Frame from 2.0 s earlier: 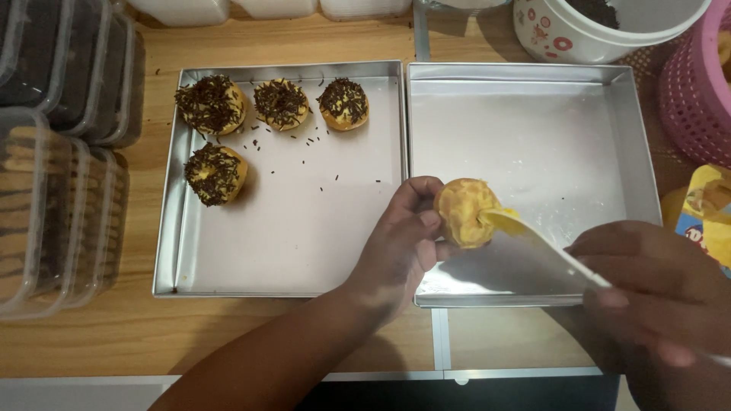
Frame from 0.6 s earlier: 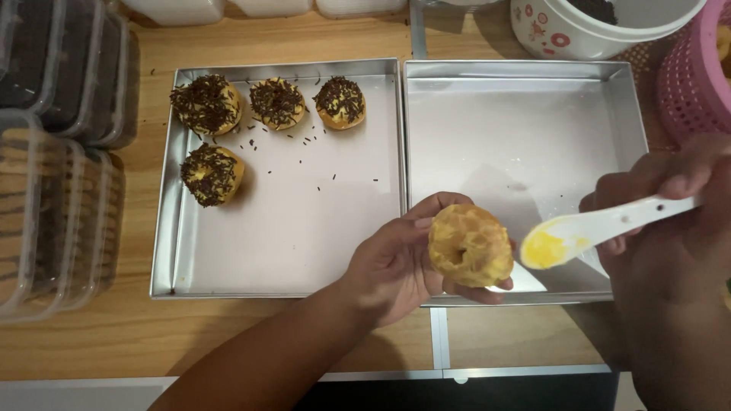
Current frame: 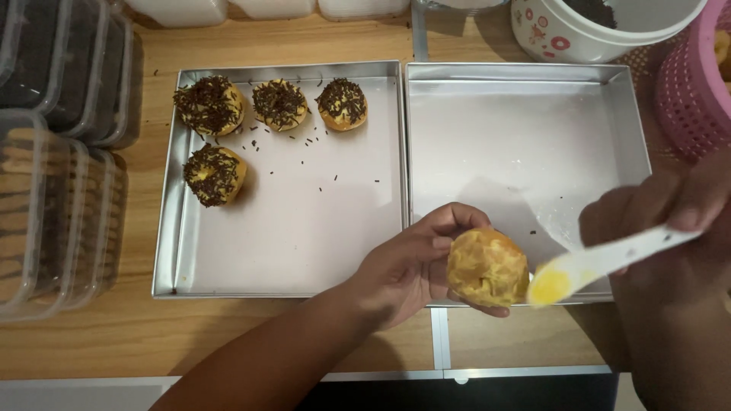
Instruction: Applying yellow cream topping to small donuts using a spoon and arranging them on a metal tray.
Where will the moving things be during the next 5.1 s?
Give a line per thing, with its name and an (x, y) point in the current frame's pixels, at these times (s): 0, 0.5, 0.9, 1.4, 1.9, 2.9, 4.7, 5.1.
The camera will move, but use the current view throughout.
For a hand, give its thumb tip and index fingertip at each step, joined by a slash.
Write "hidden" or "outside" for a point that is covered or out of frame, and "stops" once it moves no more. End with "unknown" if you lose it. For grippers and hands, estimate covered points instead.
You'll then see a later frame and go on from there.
small ring donut: (488, 268) (475, 236) (471, 222) (471, 219) (468, 214) (463, 205) (487, 229) (477, 221)
white plastic spoon: (608, 258) (597, 237) (598, 205) (578, 210) (584, 213) (564, 242) (603, 215) (687, 251)
left hand: (454, 246)/(485, 237) (440, 224)/(468, 209) (434, 207)/(472, 189) (434, 208)/(473, 195) (434, 204)/(471, 191) (426, 199)/(456, 184) (454, 224)/(475, 202) (446, 216)/(466, 194)
right hand: (729, 211)/(680, 224) (729, 204)/(680, 222) (724, 179)/(676, 199) (682, 163)/(649, 195) (682, 177)/(632, 143) (689, 222)/(638, 233) (681, 205)/(676, 232) unknown

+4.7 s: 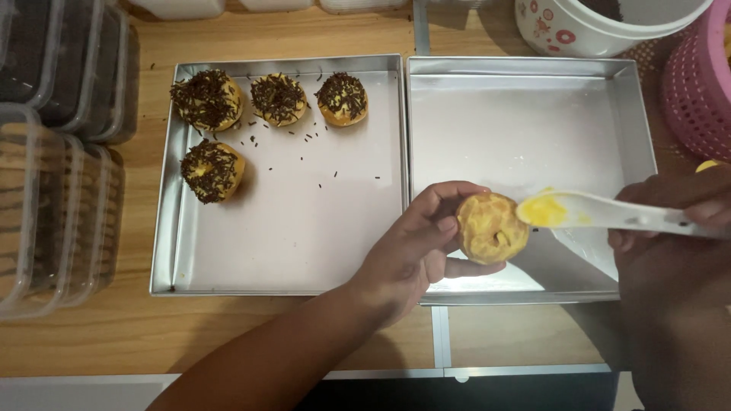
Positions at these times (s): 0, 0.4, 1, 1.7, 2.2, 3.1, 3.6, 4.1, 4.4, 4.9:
small ring donut: (491, 227) (481, 219) (479, 221) (497, 237) (521, 262) outside outside outside outside outside
white plastic spoon: (611, 213) (696, 250) outside outside outside hidden hidden hidden hidden hidden
left hand: (458, 223)/(479, 199) (450, 214)/(470, 192) (446, 209)/(473, 193) (463, 225)/(488, 209) (478, 242)/(511, 230) (462, 227)/(507, 247) (465, 231)/(507, 248) (463, 229)/(506, 248) (459, 226)/(506, 248) (458, 225)/(507, 248)

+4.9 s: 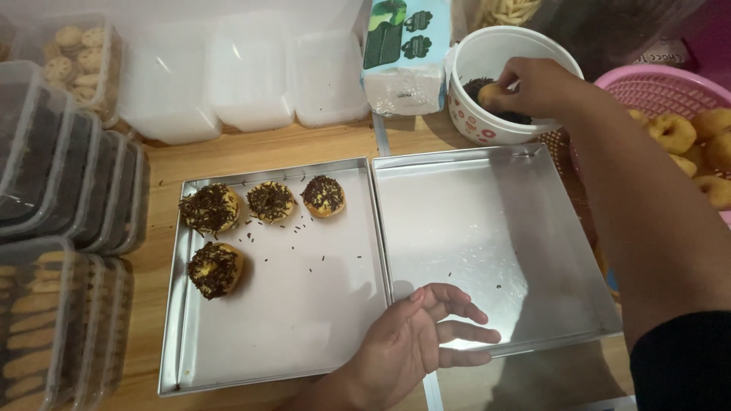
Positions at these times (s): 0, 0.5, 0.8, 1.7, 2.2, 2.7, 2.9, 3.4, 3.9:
small ring donut: (492, 97) (487, 95) (484, 94) (534, 59) (544, 49) (298, 242) (269, 264) (269, 260) (262, 260)
left hand: (423, 291)/(466, 305) (426, 293)/(465, 307) (425, 293)/(463, 308) (422, 295)/(466, 311) (431, 310)/(478, 327) (458, 371)/(503, 409) (474, 352)/(510, 351) (454, 335)/(472, 390) (464, 342)/(495, 325)
right hand: (485, 99)/(500, 92) (482, 110)/(465, 108) (481, 106)/(485, 95) (556, 43)/(524, 53) (558, 32)/(524, 42) (300, 218)/(291, 229) (266, 234)/(262, 247) (273, 234)/(266, 239) (271, 295)/(270, 236)

